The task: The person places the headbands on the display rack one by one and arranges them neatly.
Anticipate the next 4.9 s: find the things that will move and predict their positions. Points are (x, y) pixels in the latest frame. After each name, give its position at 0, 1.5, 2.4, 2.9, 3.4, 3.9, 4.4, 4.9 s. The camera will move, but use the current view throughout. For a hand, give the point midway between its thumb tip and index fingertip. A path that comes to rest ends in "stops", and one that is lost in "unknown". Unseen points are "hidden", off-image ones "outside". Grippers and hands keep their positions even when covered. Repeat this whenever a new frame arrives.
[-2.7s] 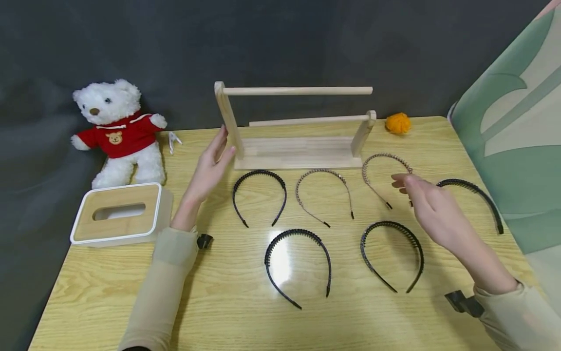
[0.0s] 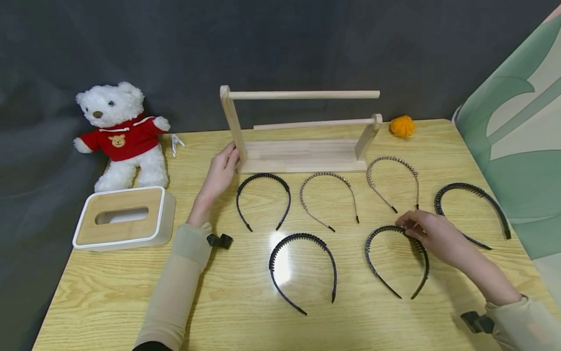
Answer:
blue rhinestone headband: (396, 259) (403, 247) (402, 233) (402, 222) (402, 218) (403, 200) (402, 187) (399, 173)
right hand: (407, 229) (427, 222) (432, 216) (432, 214) (431, 214) (429, 199) (429, 185) (429, 170)

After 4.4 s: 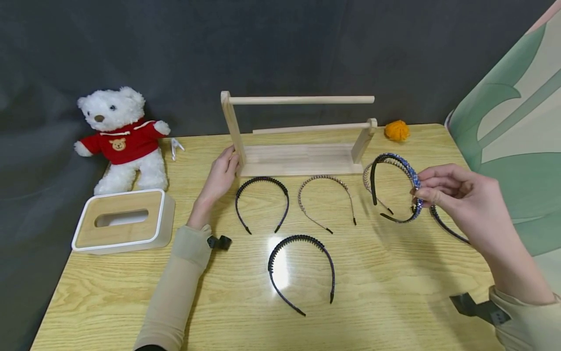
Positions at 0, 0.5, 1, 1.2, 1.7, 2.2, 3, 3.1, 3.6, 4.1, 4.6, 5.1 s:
blue rhinestone headband: (396, 187) (393, 174) (392, 160) (392, 154) (393, 141) (394, 130) (386, 119) (384, 117) (377, 114) (369, 110) (359, 106) (350, 106)
right hand: (423, 186) (422, 172) (420, 158) (422, 152) (421, 138) (423, 127) (413, 114) (411, 113) (401, 110) (394, 106) (380, 101) (369, 99)

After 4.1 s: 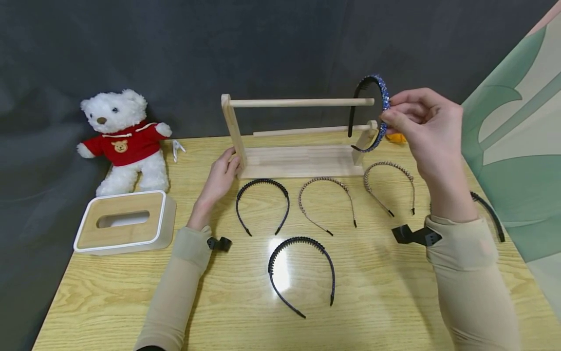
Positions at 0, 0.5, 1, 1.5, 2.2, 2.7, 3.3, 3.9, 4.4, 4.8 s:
blue rhinestone headband: (369, 112) (359, 108) (349, 108) (338, 107) (320, 107) (310, 105) (297, 106) (283, 107) (270, 108) (263, 109)
right hand: (393, 108) (380, 104) (369, 101) (355, 101) (337, 101) (327, 101) (310, 101) (294, 101) (280, 101) (272, 102)

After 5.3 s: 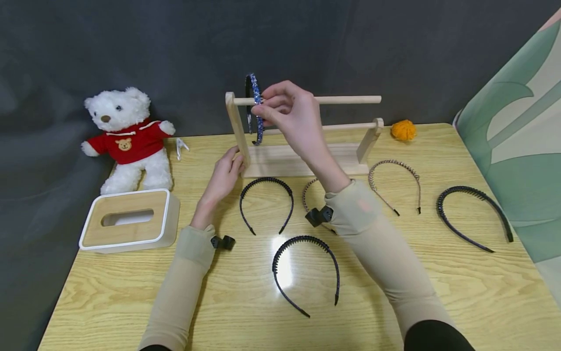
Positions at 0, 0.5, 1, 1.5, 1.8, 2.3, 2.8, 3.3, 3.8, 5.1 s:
blue rhinestone headband: (256, 109) (248, 115) (244, 117) stops
right hand: (263, 103) (254, 109) (250, 114) (250, 115) (254, 115) (270, 122) (288, 150) (303, 189) (308, 214) (313, 235)

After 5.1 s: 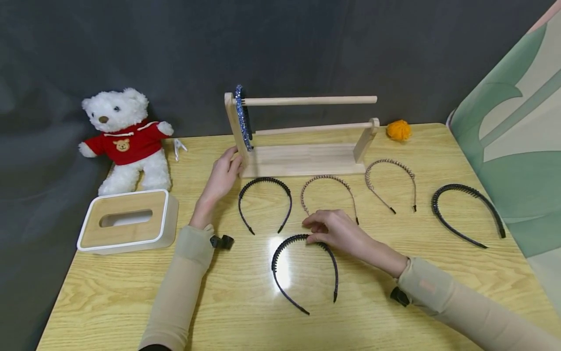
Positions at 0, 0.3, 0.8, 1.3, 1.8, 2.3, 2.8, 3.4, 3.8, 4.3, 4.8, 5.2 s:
dark navy beaded headband: (304, 270) (304, 270) (304, 269) (304, 270) (304, 270) (304, 271) (305, 269) (305, 268) (304, 265) (306, 258) (308, 242) (317, 226)
right hand: (311, 234) (310, 236) (309, 237) (309, 236) (309, 237) (310, 238) (313, 237) (315, 238) (318, 238) (324, 234) (331, 226) (337, 216)

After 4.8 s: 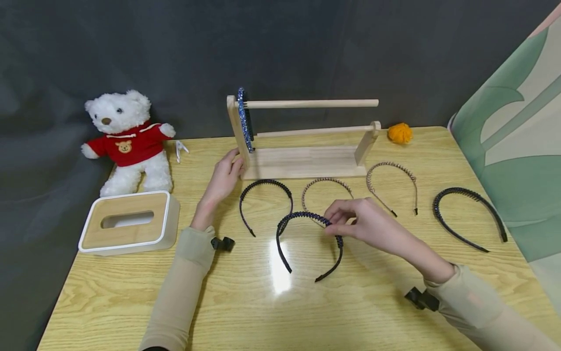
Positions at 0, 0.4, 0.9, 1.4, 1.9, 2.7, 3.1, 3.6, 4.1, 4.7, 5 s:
dark navy beaded headband: (309, 245) (318, 229) (328, 211) (345, 194) (357, 184) (368, 175) (374, 170) (383, 160) (388, 155) (391, 149) (393, 145)
right hand: (332, 229) (338, 218) (350, 205) (370, 191) (382, 180) (394, 170) (400, 167) (411, 157) (416, 151) (420, 145) (423, 141)

